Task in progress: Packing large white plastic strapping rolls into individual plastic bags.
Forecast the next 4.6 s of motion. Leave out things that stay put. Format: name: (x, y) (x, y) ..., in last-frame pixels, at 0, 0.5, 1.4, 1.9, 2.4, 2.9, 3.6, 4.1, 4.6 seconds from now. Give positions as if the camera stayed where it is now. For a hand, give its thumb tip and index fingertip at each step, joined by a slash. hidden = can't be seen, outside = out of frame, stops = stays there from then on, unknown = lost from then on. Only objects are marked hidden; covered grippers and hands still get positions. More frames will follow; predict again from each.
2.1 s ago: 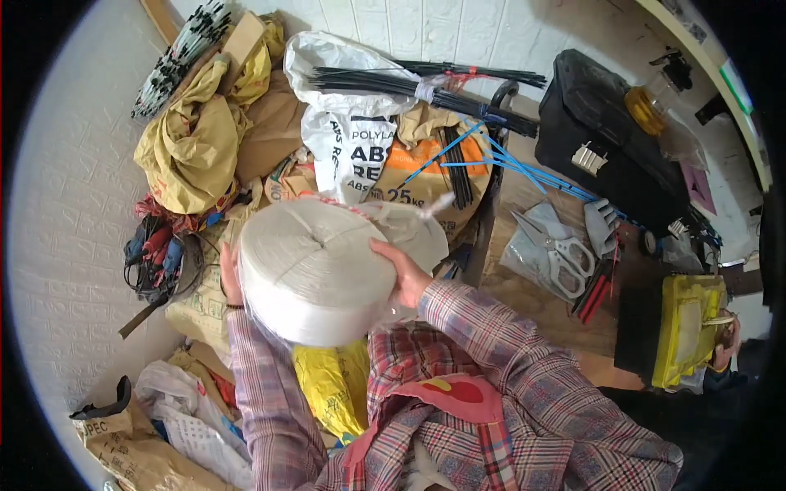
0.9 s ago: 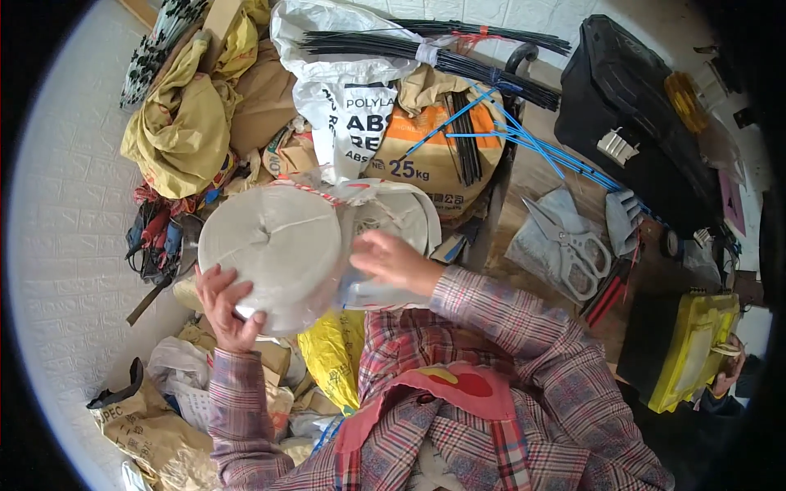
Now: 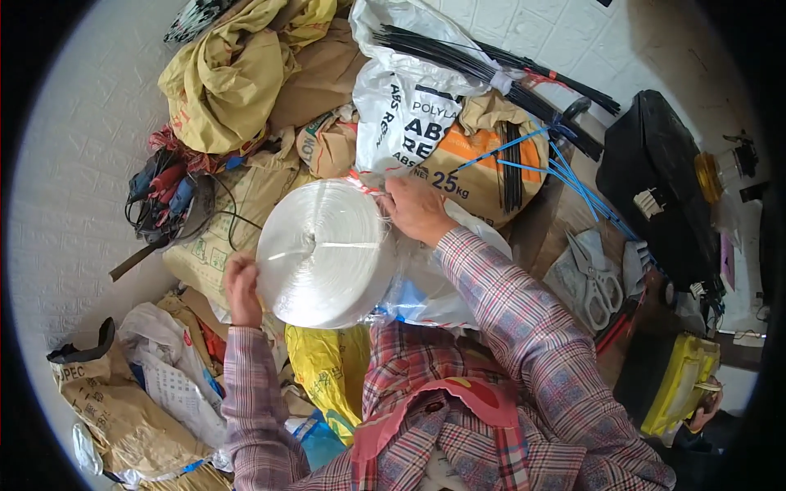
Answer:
large white plastic strapping roll: (324, 253) (329, 255) (369, 282) (362, 276) (341, 276) (360, 277) (371, 272) stops
white-handled scissors: (594, 277) (594, 277) (594, 277) (594, 277) (579, 277) (611, 296) (463, 234) (452, 232) (448, 241)
clear plastic bag: (334, 250) (340, 250) (371, 276) (369, 272) (352, 274) (366, 272) (375, 267) stops
left hand: (256, 272)/(257, 263) (255, 229)/(284, 222) (312, 302)/(296, 259) (295, 287)/(296, 265) (275, 282)/(284, 264) (298, 287)/(291, 257) (311, 286)/(293, 247) stops
right hand: (383, 199)/(394, 191) (389, 193)/(402, 190) (398, 197)/(407, 192) (560, 257)/(571, 244) (597, 308)/(611, 286) (611, 315)/(622, 278) (463, 266)/(470, 223) (453, 262)/(454, 227) (436, 253)/(437, 237)

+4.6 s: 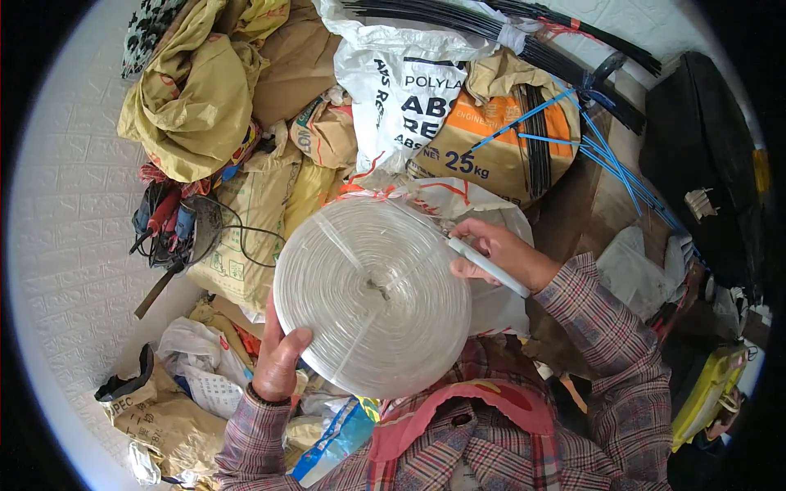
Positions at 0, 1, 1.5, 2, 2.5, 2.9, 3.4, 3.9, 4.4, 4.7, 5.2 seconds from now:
large white plastic strapping roll: (372, 296) (368, 292) (362, 287) (364, 291) (362, 294) (363, 293) (361, 290) (357, 286) (367, 298) stops
white-handled scissors: (464, 249) (457, 229) (459, 200) (475, 229) (470, 217) (467, 215) (463, 218) (458, 224) (455, 219) (451, 217) (458, 217)
clear plastic bag: (376, 290) (371, 286) (368, 280) (370, 285) (369, 286) (369, 286) (368, 283) (364, 278) (372, 290) stops
left hand: (306, 333)/(288, 279) (302, 328)/(289, 276) (293, 299)/(307, 277) (296, 307)/(307, 278) (295, 309)/(303, 276) (295, 308)/(302, 273) (290, 299)/(303, 271) (288, 275)/(317, 262) (297, 322)/(308, 284) (296, 314)/(310, 279) (293, 309)/(311, 277)
right hand: (448, 270)/(451, 242) (447, 248)/(463, 220) (447, 227)/(459, 194) (471, 260)/(471, 220) (466, 249)/(465, 226) (463, 245)/(467, 223) (458, 245)/(464, 218) (451, 251)/(456, 224) (447, 246)/(460, 217) (443, 241)/(446, 220) (453, 245)/(450, 217)

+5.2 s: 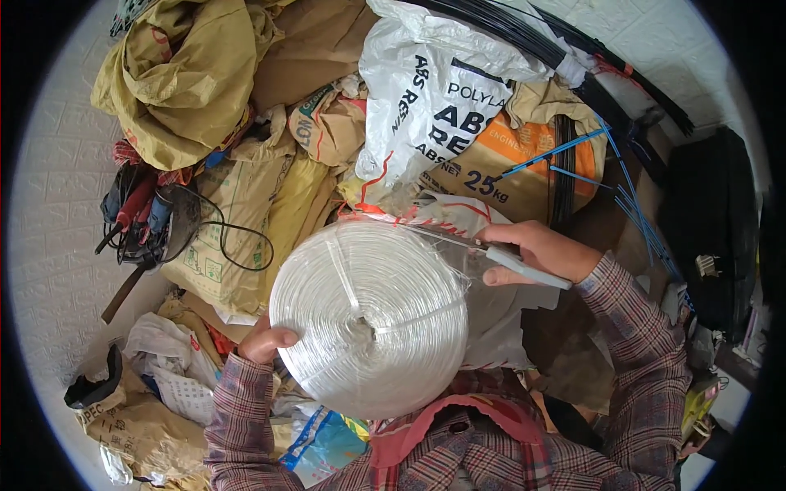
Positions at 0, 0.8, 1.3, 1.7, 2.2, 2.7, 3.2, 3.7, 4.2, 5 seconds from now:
large white plastic strapping roll: (367, 319) (367, 319) (367, 316) (368, 316) (369, 317) (371, 319) (373, 329) (373, 334) (369, 320) (387, 355)
white-handled scissors: (490, 253) (490, 251) (476, 252) (471, 242) (461, 231) (458, 232) (533, 173) (617, 269) (639, 332) (635, 333)
clear plastic bag: (373, 312) (374, 311) (373, 308) (374, 307) (376, 307) (378, 307) (384, 309) (387, 314) (383, 308) (395, 337)
left hand: (291, 336)/(306, 293) (290, 333)/(306, 288) (288, 328)/(308, 287) (288, 329)/(308, 286) (292, 331)/(311, 286) (296, 334)/(312, 283) (305, 354)/(315, 307) (311, 370)/(319, 334) (300, 348)/(319, 324) (338, 386)/(331, 350)
right hand: (486, 285)/(480, 250) (487, 284)/(483, 241) (466, 286)/(463, 248) (463, 276)/(460, 240) (453, 262)/(445, 233) (450, 270)/(447, 237) (512, 188)/(502, 168) (600, 300)/(621, 257) (630, 340)/(653, 320) (403, 337)/(406, 271)

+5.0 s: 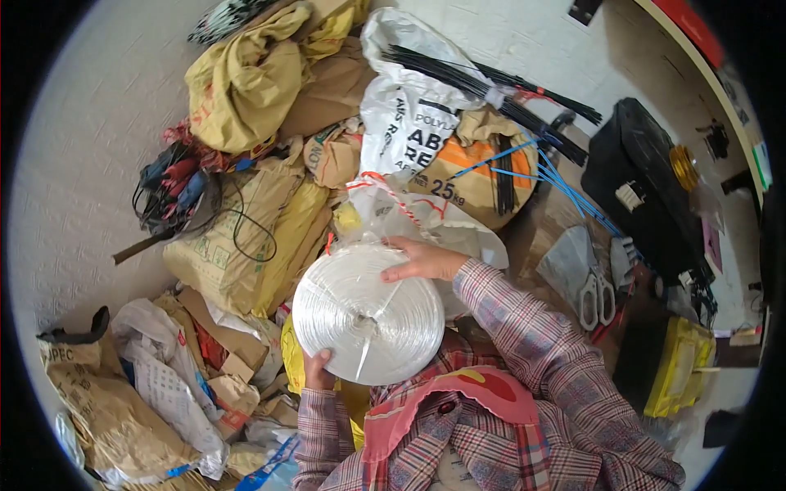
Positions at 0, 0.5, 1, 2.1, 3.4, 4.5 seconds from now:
large white plastic strapping roll: (367, 314) (377, 307) (397, 331) hidden (408, 333) (402, 303)
clear plastic bag: (375, 297) (384, 288) (407, 303) hidden (401, 324) (400, 286)
left hand: (321, 349)/(317, 324) (279, 334)/(303, 267) (345, 298)/(371, 262) unknown
right hand: (381, 273)/(385, 242) (436, 391)/(448, 246) (389, 455)/(338, 427) (418, 238)/(411, 228) (299, 324)/(320, 332) (416, 230)/(408, 241)

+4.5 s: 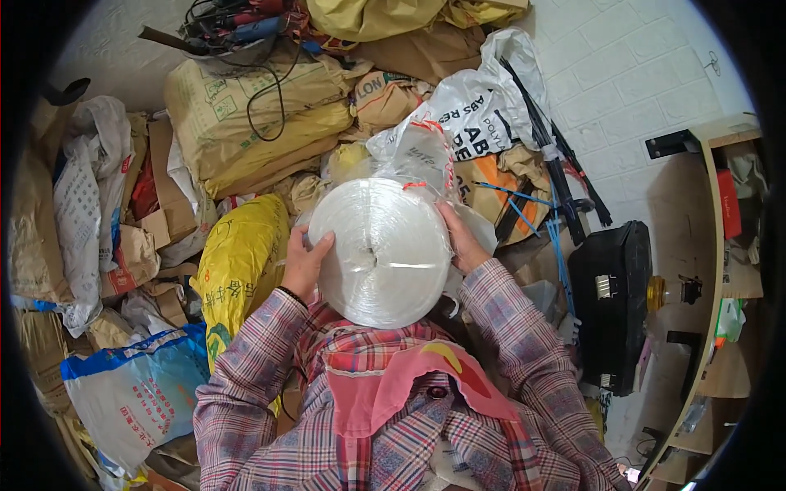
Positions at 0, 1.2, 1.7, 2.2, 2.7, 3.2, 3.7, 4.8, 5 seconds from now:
large white plastic strapping roll: (379, 253) (376, 255) (373, 256) (377, 248) (354, 220) (337, 292) (341, 285) (158, 271) (148, 269)
clear plastic bag: (388, 237) (381, 240) (382, 240) (383, 236) (365, 208) (415, 169) (427, 175) (329, 169) (322, 169)
left hand: (331, 234)/(318, 227) (327, 235)/(318, 229) (328, 235)/(320, 225) (337, 230)/(329, 221) (311, 169)/(344, 151) (285, 206)/(356, 182) (318, 225)/(372, 210) unknown
right hand: (439, 198)/(418, 204) (408, 191)/(409, 195) (409, 186)/(406, 190) (434, 206)/(421, 207) (403, 333)/(420, 189) (443, 295)/(474, 228) (499, 223)/(496, 220) (516, 327)/(536, 302) (469, 300)/(519, 248)

